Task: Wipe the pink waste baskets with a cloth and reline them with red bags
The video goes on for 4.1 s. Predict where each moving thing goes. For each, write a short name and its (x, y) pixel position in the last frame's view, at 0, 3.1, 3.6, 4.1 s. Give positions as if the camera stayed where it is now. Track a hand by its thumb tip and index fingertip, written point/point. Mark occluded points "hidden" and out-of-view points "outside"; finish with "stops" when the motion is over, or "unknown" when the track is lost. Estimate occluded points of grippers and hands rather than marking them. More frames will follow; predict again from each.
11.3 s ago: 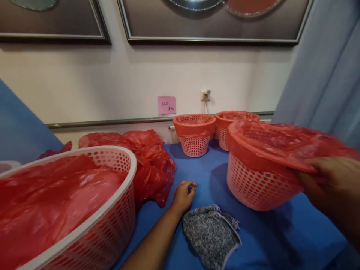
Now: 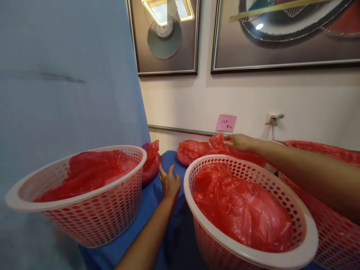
pink perforated waste basket: (329, 214) (329, 214) (329, 214) (338, 220)
pink perforated waste basket: (245, 221) (233, 203) (231, 209) (207, 230)
red plastic bin liner: (321, 184) (321, 184) (321, 184) outside
pile of crumpled red bags: (214, 149) (229, 142) stops
right hand: (223, 144)/(223, 144) (274, 137)/(276, 137) (313, 197)/(295, 177) (304, 209)/(297, 180)

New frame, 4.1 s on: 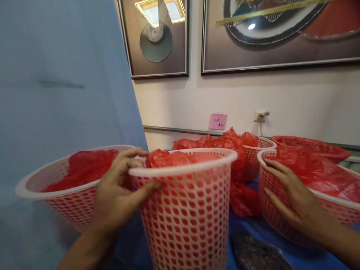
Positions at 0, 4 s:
pink perforated waste basket: (307, 204) (183, 196)
red plastic bin liner: (315, 171) (189, 136)
left hand: (162, 177)/(146, 176) (127, 238)/(124, 228)
right hand: (268, 192)/(261, 168) (245, 199)/(255, 184)

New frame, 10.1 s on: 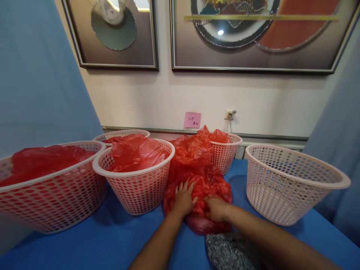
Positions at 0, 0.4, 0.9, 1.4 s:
pile of crumpled red bags: (197, 187) (196, 188) (199, 191) (203, 193)
left hand: (195, 197)/(195, 182) (188, 201)/(188, 181) (192, 198)/(190, 189) (193, 200)/(190, 191)
right hand: (207, 212)/(201, 205) (190, 162)/(188, 153) (193, 187)/(193, 184) (222, 152)/(221, 151)

